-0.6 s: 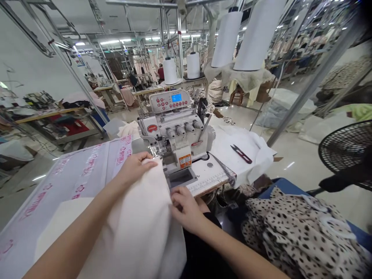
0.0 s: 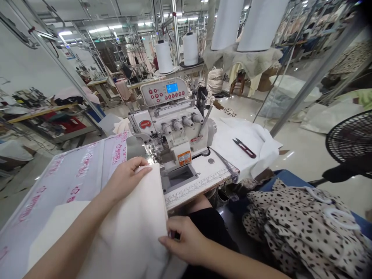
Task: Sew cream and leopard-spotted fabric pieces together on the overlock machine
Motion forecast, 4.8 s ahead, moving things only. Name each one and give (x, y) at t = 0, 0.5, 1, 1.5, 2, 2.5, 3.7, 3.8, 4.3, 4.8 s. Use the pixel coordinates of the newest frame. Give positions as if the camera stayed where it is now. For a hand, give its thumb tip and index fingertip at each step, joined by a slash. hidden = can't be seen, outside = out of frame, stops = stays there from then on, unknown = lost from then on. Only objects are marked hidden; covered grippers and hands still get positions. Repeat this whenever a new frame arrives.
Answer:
cream fabric piece: (128, 229) (129, 232) (119, 235) (120, 227) (132, 223) (133, 216) (85, 210) (72, 224) (67, 188) (93, 277)
leopard-spotted fabric piece with cream band: hidden hidden hidden hidden hidden hidden (100, 274) (118, 265) (89, 274) outside
left hand: (149, 167)/(148, 169) (149, 166)/(149, 167) (158, 181)/(157, 167) (158, 172)/(159, 159) (147, 167)/(149, 170) (139, 148)/(142, 150) (78, 200)/(77, 203) (107, 257)/(110, 264) (95, 184)/(87, 173) outside
right hand: (161, 241)/(173, 243) (161, 241)/(174, 243) (164, 233)/(177, 233) (168, 216)/(178, 216) (175, 226)/(190, 226) (168, 200)/(178, 203) outside outside outside outside

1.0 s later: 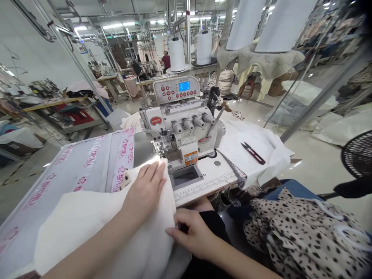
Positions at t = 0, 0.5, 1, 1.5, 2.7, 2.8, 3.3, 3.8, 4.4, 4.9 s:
cream fabric piece: (125, 229) (126, 221) (138, 218) (139, 211) (94, 200) (81, 212) (77, 177) (101, 268) outside outside
leopard-spotted fabric piece with cream band: hidden hidden hidden hidden (105, 265) (123, 258) (95, 264) outside outside outside
left hand: (165, 179)/(164, 164) (165, 170)/(166, 156) (155, 164)/(156, 167) (147, 144)/(150, 146) (88, 190)/(86, 193) (113, 249)/(115, 256) (102, 176)/(96, 165) outside outside outside
right hand: (168, 231)/(181, 233) (172, 215)/(183, 216) (180, 226)/(195, 227) (173, 199)/(184, 202) outside outside outside outside outside outside

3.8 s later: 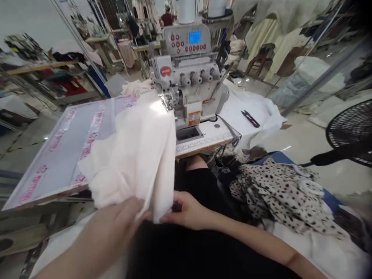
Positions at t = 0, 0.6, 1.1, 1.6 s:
cream fabric piece: (134, 159) (144, 176) stops
leopard-spotted fabric piece with cream band: (165, 186) (177, 196) (179, 198) hidden
left hand: (139, 211)/(136, 214) (156, 229)/(167, 225) (163, 233)/(173, 227) (167, 235)/(173, 225)
right hand: (162, 222)/(159, 210) (168, 239)/(172, 225) (169, 233)/(173, 238) (179, 242)/(174, 251)

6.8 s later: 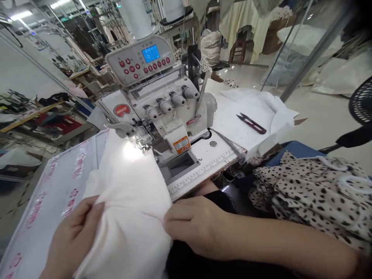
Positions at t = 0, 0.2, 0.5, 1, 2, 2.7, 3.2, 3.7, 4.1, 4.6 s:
cream fabric piece: (128, 209) (134, 206) (123, 207) (109, 199) (105, 180) (105, 178) (104, 177) (102, 176) (107, 173) (93, 185)
leopard-spotted fabric piece with cream band: hidden hidden hidden hidden (152, 216) (154, 208) (154, 211) (151, 208) (152, 215) hidden
right hand: (183, 224)/(176, 239) (183, 215)/(177, 228) (174, 200)/(167, 210) (160, 171)/(150, 178) (153, 205)/(152, 201) (170, 164)/(170, 158) (153, 183)/(159, 186) (155, 191)/(162, 195) (154, 202)/(150, 189) (121, 207)/(122, 214)

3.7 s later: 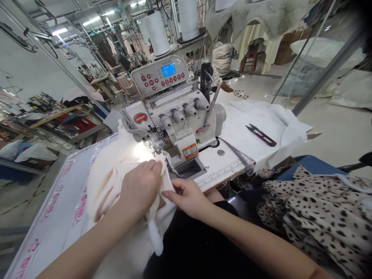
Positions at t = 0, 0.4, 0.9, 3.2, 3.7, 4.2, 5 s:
cream fabric piece: (119, 174) (125, 172) (113, 182) (116, 186) (118, 201) (114, 213) (124, 273)
leopard-spotted fabric piece with cream band: (160, 209) (161, 216) hidden (153, 220) (165, 248) (162, 261) outside
left hand: (153, 176)/(158, 172) (130, 192)/(138, 180) (137, 221)/(133, 210) unknown
right hand: (164, 194)/(170, 198) (164, 204)/(160, 191) (133, 205)/(133, 212) (157, 226)/(153, 214) (158, 256)/(158, 218) outside unknown

